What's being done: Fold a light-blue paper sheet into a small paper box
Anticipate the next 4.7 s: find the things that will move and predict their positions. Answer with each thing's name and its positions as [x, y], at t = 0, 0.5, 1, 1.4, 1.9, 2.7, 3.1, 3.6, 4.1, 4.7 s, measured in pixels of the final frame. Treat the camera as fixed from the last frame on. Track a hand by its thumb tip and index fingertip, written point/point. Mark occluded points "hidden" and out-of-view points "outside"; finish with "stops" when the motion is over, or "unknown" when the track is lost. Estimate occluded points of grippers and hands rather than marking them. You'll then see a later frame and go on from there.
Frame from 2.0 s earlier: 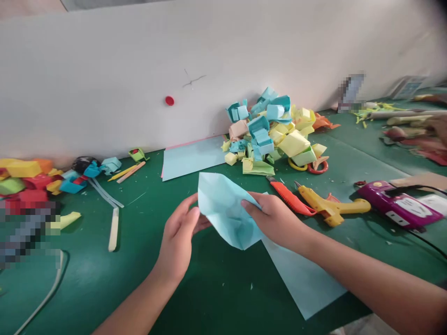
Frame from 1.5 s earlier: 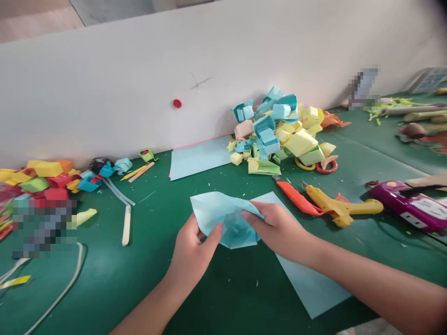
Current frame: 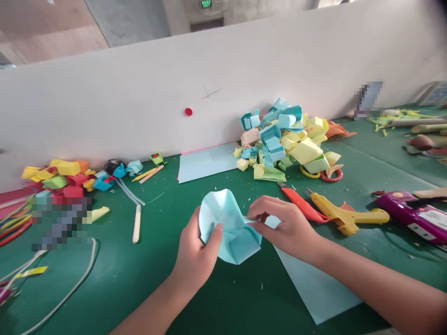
light-blue folded paper box: [230, 227] [228, 242] [228, 237] [240, 222] [250, 213] [253, 198] [254, 213] [249, 220] [250, 222] [252, 223]
left hand: [221, 223]/[218, 211] [214, 217]/[211, 209] [214, 212]/[214, 213] [244, 201]/[228, 203] [244, 202]/[254, 189] [239, 203]/[235, 199] [248, 210]/[257, 210] [248, 212]/[247, 217] [246, 212]/[239, 216] [236, 214]/[247, 217]
right hand: [251, 224]/[251, 224] [245, 229]/[242, 228] [245, 220]/[240, 222] [248, 209]/[245, 210] [251, 201]/[253, 198] [265, 194]/[277, 199] [261, 204]/[266, 207] [254, 212]/[258, 213] [257, 215]/[257, 216] [268, 217]/[265, 216]

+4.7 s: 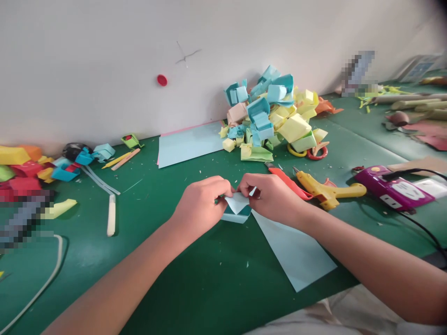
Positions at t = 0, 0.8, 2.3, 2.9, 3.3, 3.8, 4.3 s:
light-blue folded paper box: [237, 207] [237, 211] [237, 207] [239, 212] [240, 217] [241, 220] [242, 223]
left hand: [219, 199]/[231, 202] [233, 198]/[236, 198] [229, 197]/[229, 202] [224, 205]/[236, 205] [235, 205]/[235, 200] [235, 209]/[234, 207] [229, 210]/[230, 218]
right hand: [253, 200]/[250, 199] [247, 203]/[239, 200] [241, 197]/[247, 199] [253, 199]/[248, 200] [251, 200]/[238, 207] [246, 205]/[238, 201] [245, 203]/[235, 205]

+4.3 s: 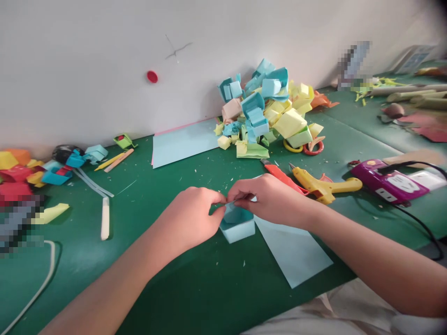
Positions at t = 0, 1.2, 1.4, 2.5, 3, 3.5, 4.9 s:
light-blue folded paper box: [237, 222] [238, 227] [235, 224] [225, 213] [219, 216] [214, 216] [221, 231]
left hand: [224, 210]/[225, 218] [220, 214]/[216, 228] [216, 212]/[212, 225] [211, 190]/[220, 184] [213, 191]/[217, 194] [213, 195]/[211, 196] [214, 204]/[219, 209]
right hand: [240, 203]/[229, 205] [238, 211]/[235, 215] [239, 210]/[232, 212] [227, 212]/[216, 175] [225, 228]/[214, 176] [223, 241]/[219, 177] [225, 242]/[207, 201]

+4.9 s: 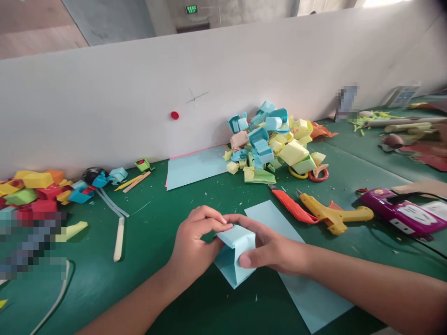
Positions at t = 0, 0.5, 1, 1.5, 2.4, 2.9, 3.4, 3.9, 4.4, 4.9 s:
light-blue folded paper box: [235, 255] [242, 258] [242, 259] [239, 259] [242, 251] [234, 251] [243, 259] [244, 260] [247, 261] [247, 258]
left hand: [227, 227]/[232, 232] [227, 236]/[247, 229] [226, 236]/[239, 231] [226, 238]/[225, 250] [229, 239]/[232, 236] [231, 265]/[227, 227] [235, 276]/[231, 232] [235, 277]/[229, 230] [234, 285]/[223, 232] [233, 276]/[234, 236]
right hand: [240, 266]/[221, 224] [250, 265]/[221, 232] [252, 266]/[222, 238] [242, 242]/[233, 241] [245, 232]/[242, 237] [239, 236]/[233, 235] [254, 240]/[248, 245] [250, 242]/[245, 244] [251, 248]/[240, 245] [248, 245]/[237, 239]

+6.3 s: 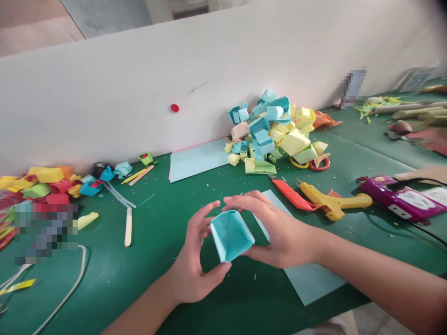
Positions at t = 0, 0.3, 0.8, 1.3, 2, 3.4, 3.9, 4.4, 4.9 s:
light-blue folded paper box: [231, 235] [231, 230] [230, 229] [220, 220] [222, 217] [207, 227] [206, 223] [183, 206] [160, 198]
left hand: [225, 257]/[211, 209] [214, 242]/[227, 242] [215, 241]/[225, 245] [212, 236]/[212, 244] [212, 231]/[215, 236] [185, 217]/[194, 213] [208, 233]/[201, 201] [187, 212]/[177, 189] [166, 203]/[152, 185]
right hand: [243, 250]/[227, 204] [242, 245]/[225, 199] [242, 243]/[222, 203] [245, 234]/[226, 196] [242, 232]/[226, 201] [242, 232]/[225, 201] [251, 203]/[241, 182] [254, 198]/[246, 178] [253, 202]/[245, 179]

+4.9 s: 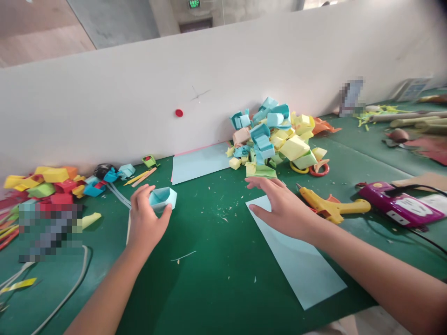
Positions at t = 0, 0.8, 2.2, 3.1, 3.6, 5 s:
flat light-blue paper sheet: [201, 163] [201, 163] [201, 163] [206, 155] [208, 159] [204, 158]
left hand: [169, 204]/[156, 186] [166, 205]/[154, 189] [195, 198]/[195, 183] [172, 163]/[177, 165] [176, 157]/[179, 159] [184, 168]/[180, 164]
right hand: [254, 205]/[246, 182] [254, 213]/[245, 192] [254, 217]/[247, 198] [255, 219]/[246, 199] [255, 220]/[245, 199] [255, 223]/[245, 203]

